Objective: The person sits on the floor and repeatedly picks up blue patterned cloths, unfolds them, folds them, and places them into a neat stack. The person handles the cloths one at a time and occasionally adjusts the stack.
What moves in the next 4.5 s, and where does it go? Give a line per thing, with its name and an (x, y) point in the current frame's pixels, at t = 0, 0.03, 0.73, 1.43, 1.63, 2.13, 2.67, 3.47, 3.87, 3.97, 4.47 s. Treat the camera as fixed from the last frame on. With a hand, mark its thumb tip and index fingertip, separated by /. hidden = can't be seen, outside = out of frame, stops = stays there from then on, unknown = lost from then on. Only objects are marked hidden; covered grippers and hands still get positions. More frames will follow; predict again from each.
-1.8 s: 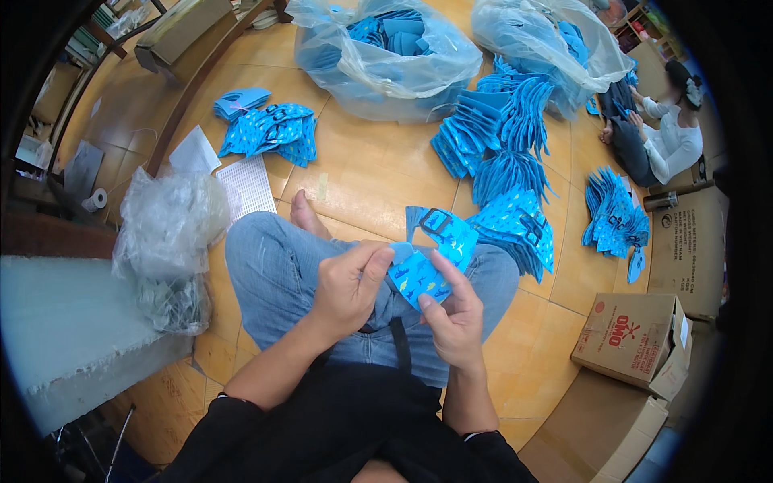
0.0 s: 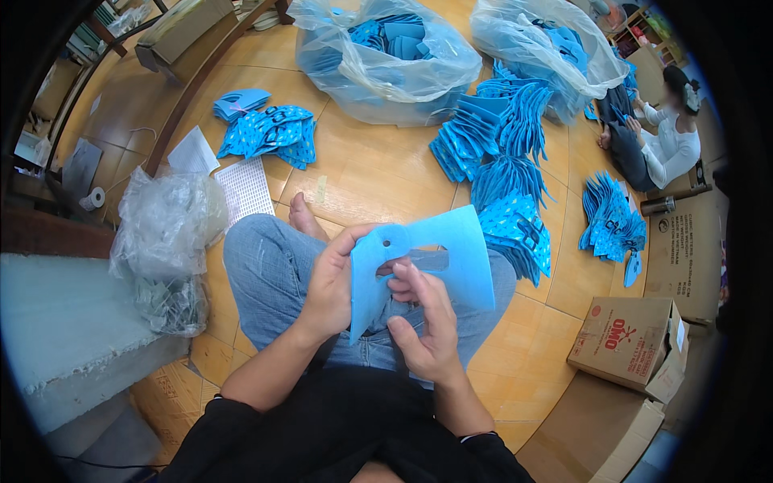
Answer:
blue patterned cloth piece with two buckles: (423, 242) (423, 242) (419, 252) (416, 257) (413, 258) (403, 298) stops
left hand: (363, 245)/(386, 228) (365, 247)/(388, 230) (402, 269)/(407, 237) (408, 280)/(402, 252) (409, 283)/(407, 255) (405, 276)/(409, 259) (403, 273)/(405, 267) stops
right hand: (385, 321)/(404, 269) (385, 319)/(403, 268) (390, 316)/(410, 258) (396, 310)/(410, 258) (405, 298)/(415, 259) (418, 286)/(421, 289) (415, 297)/(420, 296) stops

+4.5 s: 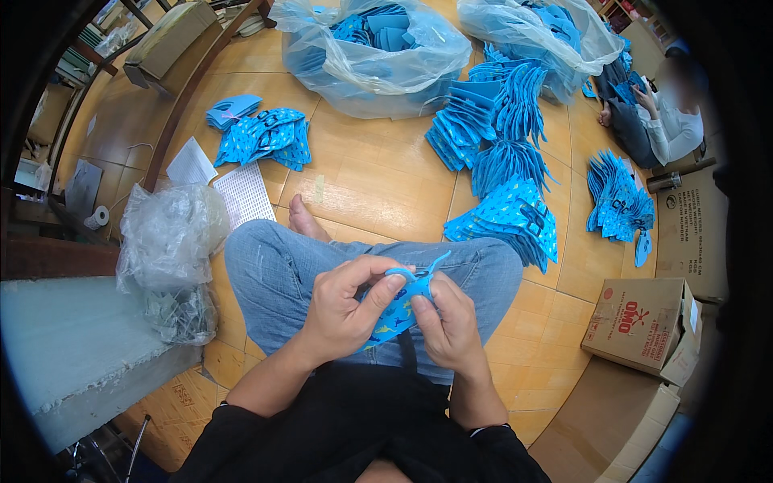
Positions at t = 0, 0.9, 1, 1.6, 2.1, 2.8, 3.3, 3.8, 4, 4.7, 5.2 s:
blue patterned cloth piece with two buckles: (401, 302) (412, 287) (416, 284) (447, 280) (433, 294) (438, 282) (445, 254) (448, 256) (449, 257) (427, 233) (465, 272)
left hand: (396, 278)/(403, 268) (401, 277)/(404, 256) (402, 278)/(401, 251) (401, 275)/(398, 248) (376, 263)/(379, 263) (392, 276)/(396, 273) (405, 291)/(410, 269) (407, 292)/(406, 263) (410, 294)/(400, 261) (405, 283)/(408, 258) (399, 288)/(407, 272)
right hand: (411, 301)/(418, 300) (388, 310)/(391, 292) (390, 305)/(389, 279) (421, 295)/(434, 251) (411, 317)/(420, 277) (426, 318)/(429, 276) (442, 304)/(445, 261) (430, 294)/(438, 256) (430, 297)/(438, 257) (465, 282)/(440, 253) (538, 311)/(455, 245)

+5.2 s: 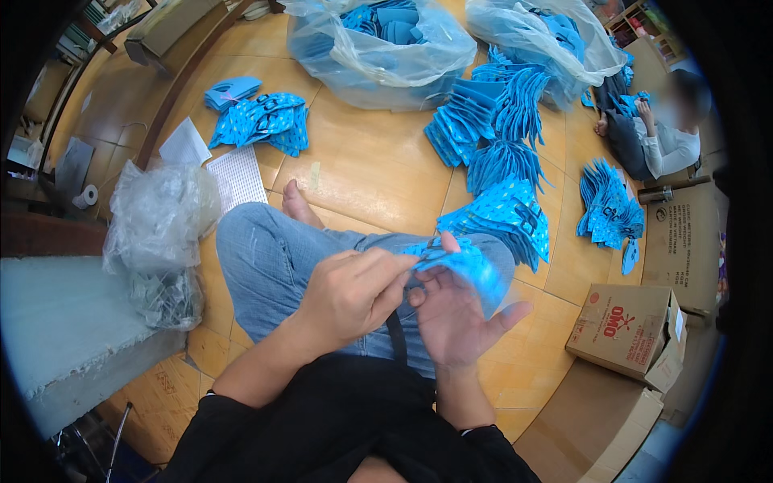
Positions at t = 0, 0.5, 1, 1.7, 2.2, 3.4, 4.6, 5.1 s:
blue patterned cloth piece with two buckles: (465, 263) (444, 230) (401, 289) (401, 287) (398, 285) (448, 242) (528, 207) (497, 216)
left hand: (399, 276)/(409, 260) (403, 286)/(414, 268) (392, 279)/(399, 268) (390, 279)/(396, 270) (390, 281)/(398, 269) (412, 224)/(414, 207) (499, 189)/(493, 176) (471, 196)/(453, 196)
right hand: (535, 305)/(455, 237) (427, 273)/(413, 259) (426, 268)/(424, 261) (428, 267)/(423, 260) (428, 265)/(424, 256) (485, 267)/(494, 255) (562, 240)/(564, 223) (522, 236)/(530, 220)

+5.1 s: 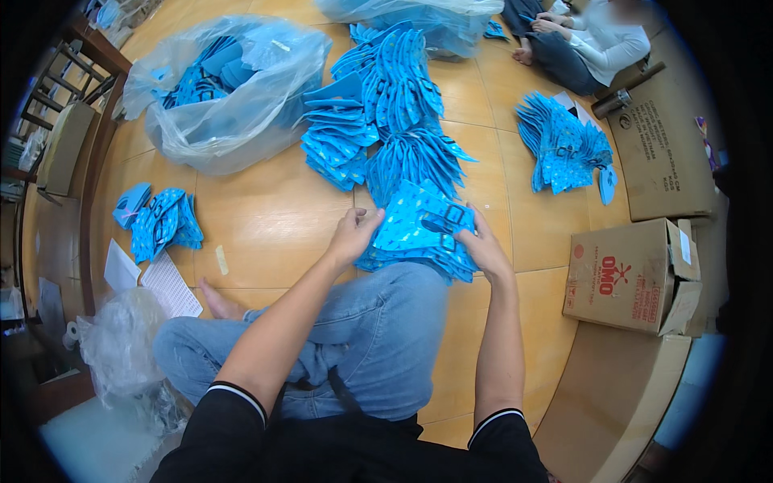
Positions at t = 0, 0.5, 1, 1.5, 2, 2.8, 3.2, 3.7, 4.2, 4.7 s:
stack of blue patterned cloth pieces: (417, 250) (416, 234) (326, 274) (263, 243) (254, 242) (234, 272) (263, 257) (262, 258) (254, 262) (255, 250)
left hand: (382, 213)/(369, 216) (401, 218)/(413, 233) (359, 230)/(376, 203) (281, 251)/(265, 226) (267, 233)/(250, 227) (262, 263)/(251, 263) (172, 361)/(171, 360) (161, 351)/(165, 350) (263, 251)/(265, 249) (270, 245)/(274, 248)
right hand: (458, 234)/(466, 207) (469, 245)/(460, 235) (486, 235)/(485, 197) (343, 212)/(335, 179) (319, 206)/(322, 199) (329, 223)/(325, 214) (351, 208)/(345, 201) (344, 205)/(340, 209) (319, 216)/(313, 223) (301, 216)/(292, 222)

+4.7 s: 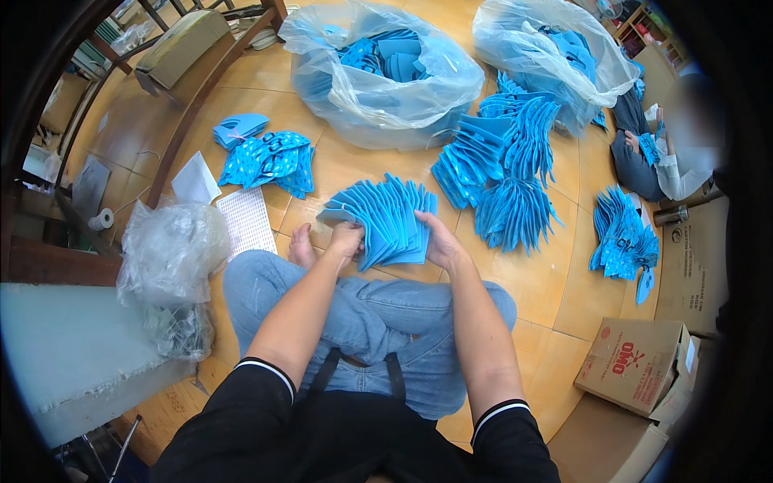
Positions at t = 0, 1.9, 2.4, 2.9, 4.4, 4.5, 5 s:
left hand: (367, 225)/(369, 229) (370, 242)/(373, 243) stops
right hand: (417, 211)/(403, 213) (417, 208)/(384, 220) stops

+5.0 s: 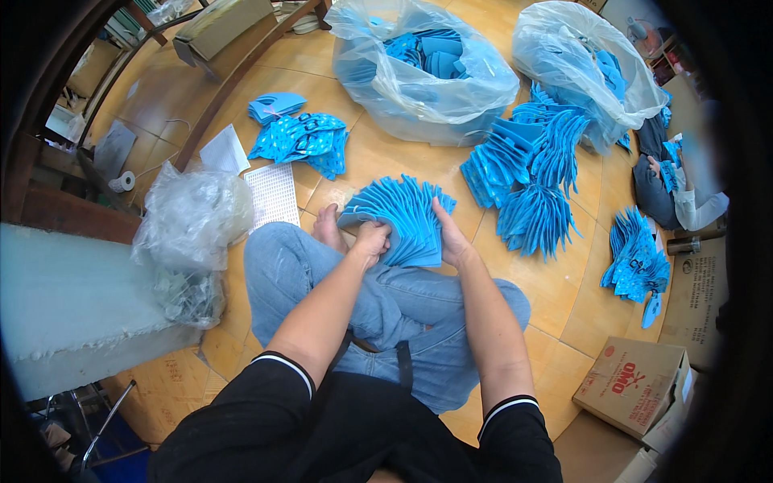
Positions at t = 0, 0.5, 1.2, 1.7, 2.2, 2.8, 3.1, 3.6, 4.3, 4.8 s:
left hand: (390, 226)/(394, 228) (392, 232)/(392, 235) (395, 230)/(394, 230) (384, 221)/(390, 222) (381, 228)/(384, 225) (382, 225)/(383, 221) (382, 225)/(379, 219) (381, 225)/(378, 219) (376, 228)/(374, 232) (376, 220)/(374, 229)
right hand: (437, 198)/(409, 207) (438, 196)/(408, 208) (452, 194)/(413, 199) (450, 208)/(419, 210) (441, 215)/(431, 213) (434, 222)/(434, 222) (437, 227)/(441, 224) (434, 235)/(435, 236) (448, 219)/(440, 219) (471, 217)/(464, 211)

